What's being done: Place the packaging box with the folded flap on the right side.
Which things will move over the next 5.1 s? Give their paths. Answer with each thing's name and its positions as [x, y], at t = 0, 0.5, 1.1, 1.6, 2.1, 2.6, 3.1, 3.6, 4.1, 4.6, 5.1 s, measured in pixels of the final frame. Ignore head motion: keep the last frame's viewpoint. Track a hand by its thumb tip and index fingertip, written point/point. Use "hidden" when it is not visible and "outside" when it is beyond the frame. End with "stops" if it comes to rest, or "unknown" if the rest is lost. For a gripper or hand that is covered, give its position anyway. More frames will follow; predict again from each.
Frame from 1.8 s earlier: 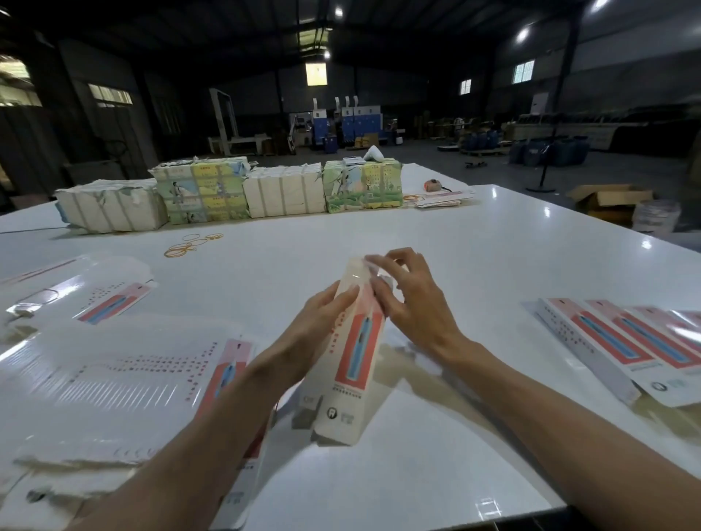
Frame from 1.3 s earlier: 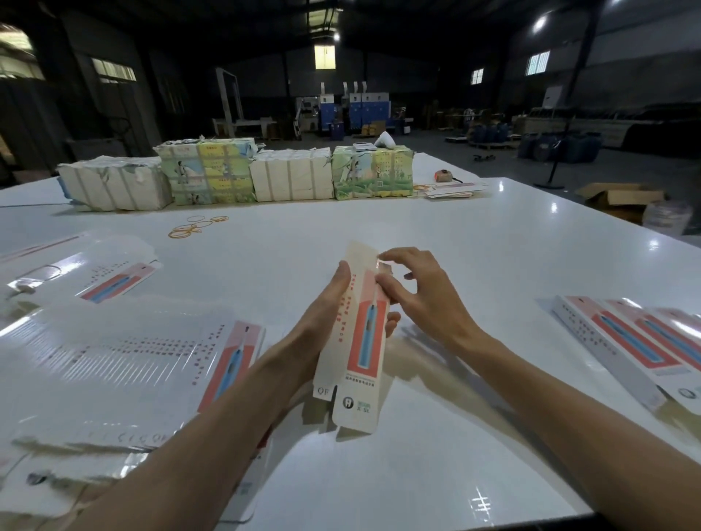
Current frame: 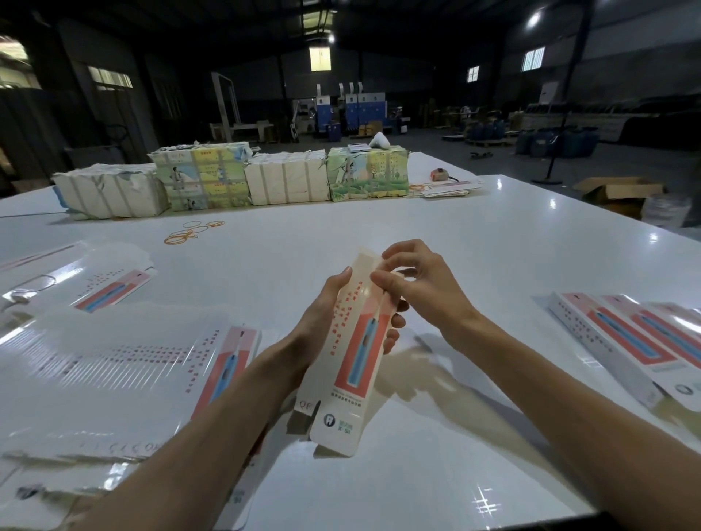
white and pink toothbrush box: [353, 353] [344, 345] [369, 331] [358, 338] [359, 346] [360, 349] [361, 349] [361, 356] [361, 353] [367, 358] [371, 363]
left hand: [352, 270]/[390, 303] [358, 263]/[380, 305] [364, 264]/[349, 239] [390, 311]/[349, 253] [404, 329]/[369, 263] [403, 329]/[370, 261] [407, 337]/[367, 254] [408, 340]/[375, 259] [409, 340]/[380, 253] [387, 288]/[375, 264] [374, 275]/[370, 271]
right hand: [372, 270]/[379, 276] [374, 260]/[371, 255] [373, 261]/[382, 242] [356, 276]/[360, 251] [393, 254]/[383, 252] [393, 247]/[382, 259] [394, 257]/[385, 262] [398, 262]/[387, 269] [399, 264]/[389, 265] [394, 268]/[385, 271] [387, 268]/[383, 276]

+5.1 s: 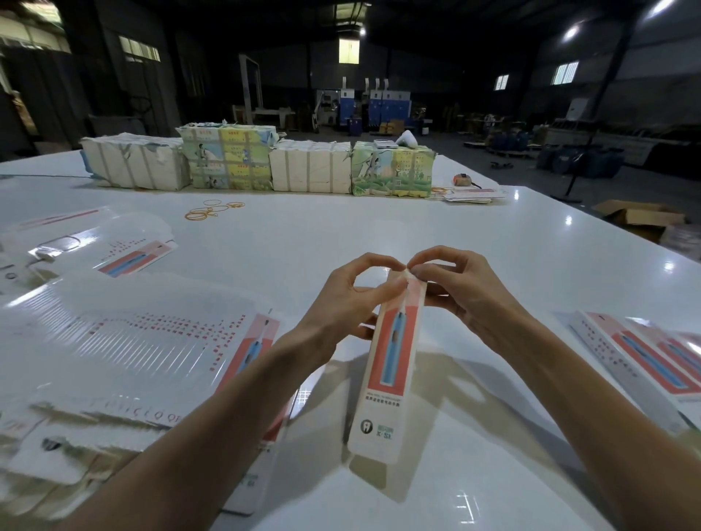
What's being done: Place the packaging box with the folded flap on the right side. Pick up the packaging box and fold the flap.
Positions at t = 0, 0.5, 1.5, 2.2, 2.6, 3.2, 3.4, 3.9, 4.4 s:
white and pink toothbrush box: [390, 359] [397, 364] [397, 361] [398, 360] [401, 360] [393, 305] [460, 307] [615, 353] [651, 381]
left hand: [404, 271]/[400, 267] [396, 279]/[392, 276] [384, 269]/[382, 270] [384, 270]/[382, 267] [381, 267]/[381, 274] [370, 272]/[367, 277] [385, 284]/[390, 292] [399, 311]/[407, 320] [394, 309]/[398, 314]
right hand: [416, 267]/[411, 274] [405, 271]/[401, 279] [404, 271]/[396, 273] [404, 269]/[399, 273] [404, 266]/[398, 277] [378, 337]/[394, 296] [456, 330]/[467, 310] [615, 364]/[625, 342] [463, 277]/[472, 283]

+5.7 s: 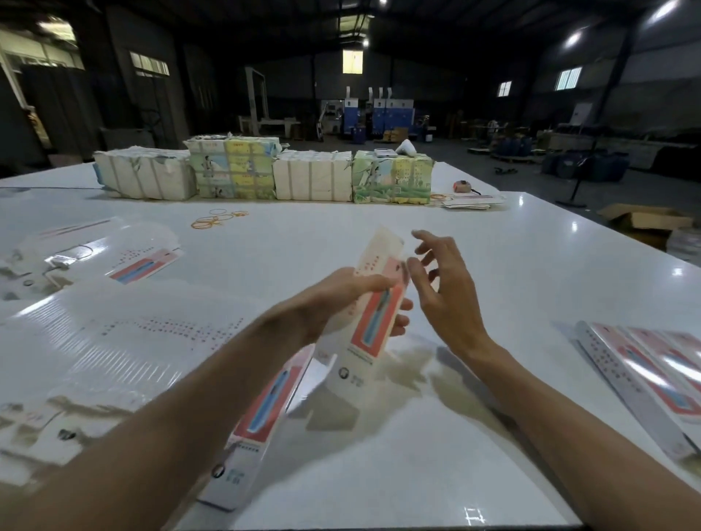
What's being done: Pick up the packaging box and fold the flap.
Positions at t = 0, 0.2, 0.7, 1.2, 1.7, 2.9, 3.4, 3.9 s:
white and pink toothbrush box: [367, 317] [377, 338] [373, 332] [355, 321] [383, 325] [376, 351] [378, 348] [370, 346]
left hand: [394, 280]/[392, 287] [387, 266]/[404, 304] [376, 265]/[412, 304] [359, 260]/[388, 294] [377, 257]/[378, 244] [414, 334]/[387, 269] [418, 335]/[388, 259] [406, 326]/[378, 265]
right hand: [413, 260]/[413, 236] [394, 281]/[392, 269] [404, 266]/[402, 274] [389, 269]/[388, 253] [390, 262]/[395, 235] [416, 260]/[400, 266] [413, 266]/[406, 268] [399, 271]/[393, 267]

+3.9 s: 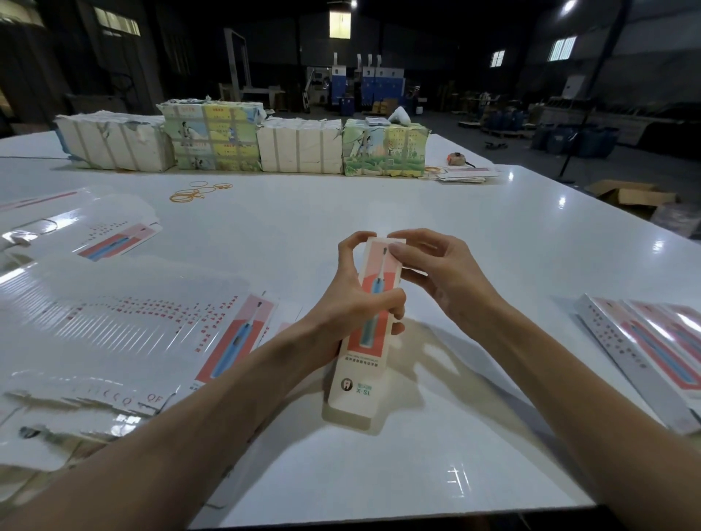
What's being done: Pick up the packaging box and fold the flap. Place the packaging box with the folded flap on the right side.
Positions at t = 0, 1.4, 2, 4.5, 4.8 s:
white and pink toothbrush box: [368, 326] [579, 318] [645, 348] stops
white and pink toothbrush box: [226, 348] [226, 348] [226, 348] [377, 327] [376, 322]
left hand: [406, 304]/[375, 239] [399, 309]/[424, 315] [396, 309]/[420, 316] [370, 246]/[396, 278] [378, 237]/[417, 282]
right hand: [398, 245]/[391, 242] [579, 337]/[590, 311] [495, 273]/[502, 264] [391, 253]/[388, 257] [402, 246]/[397, 252]

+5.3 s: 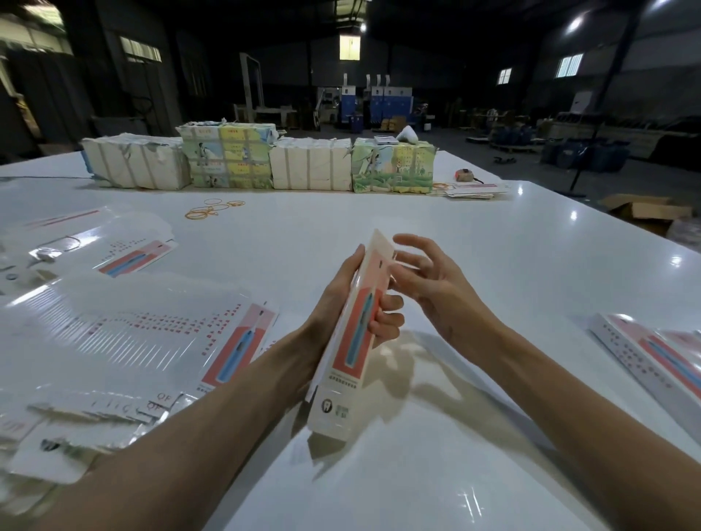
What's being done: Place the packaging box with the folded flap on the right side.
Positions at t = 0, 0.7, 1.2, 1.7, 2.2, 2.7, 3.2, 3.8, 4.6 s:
white and pink toothbrush box: [355, 334] [391, 326] [375, 338] [377, 342] [378, 347] [379, 349] [369, 340] [386, 331] [548, 317]
left hand: [369, 249]/[400, 288] [426, 300]/[378, 238] [412, 310]/[379, 257] [418, 325]/[397, 266] [421, 329]/[399, 262] [428, 335]/[406, 250] [409, 320]/[385, 251] [401, 294]/[367, 254] [430, 343]/[438, 356]
right hand: [392, 267]/[391, 248] [401, 257]/[406, 236] [393, 267]/[391, 269] [420, 261]/[415, 256] [417, 256]/[412, 261] [422, 262]/[412, 264] [403, 266]/[398, 259] [396, 275]/[393, 253] [544, 337]/[552, 303]

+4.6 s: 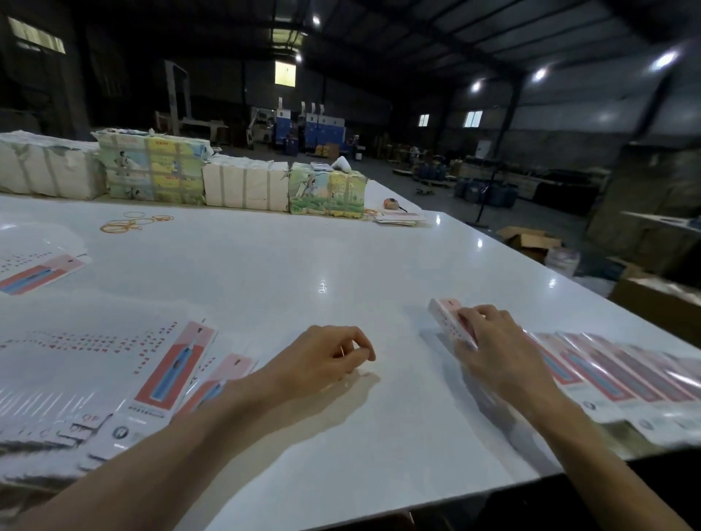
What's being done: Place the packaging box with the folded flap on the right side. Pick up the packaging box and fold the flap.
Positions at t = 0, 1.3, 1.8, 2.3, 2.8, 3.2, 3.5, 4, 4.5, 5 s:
white and pink toothbrush box: [455, 323] [531, 355] stops
white and pink toothbrush box: [168, 372] [168, 372] [162, 387] [233, 310] [318, 342] [320, 349] [313, 350] [316, 346] [305, 338] [325, 330]
left hand: [363, 350]/[370, 361] [343, 335]/[353, 344] [200, 372]/[152, 336] [254, 289]/[245, 289] [333, 303]/[337, 312] [327, 285]/[342, 310] [307, 274]/[345, 311] [319, 272]/[348, 311] [284, 266]/[325, 289] [329, 271]/[305, 246]
right hand: [452, 341]/[458, 312] [339, 305]/[339, 311] [347, 297]/[343, 307] [348, 295]/[342, 303] [342, 278]/[339, 260] [335, 286]/[329, 285] [335, 278]/[332, 287] [342, 274]/[331, 283] [321, 279]/[318, 263] [333, 269]/[332, 249]

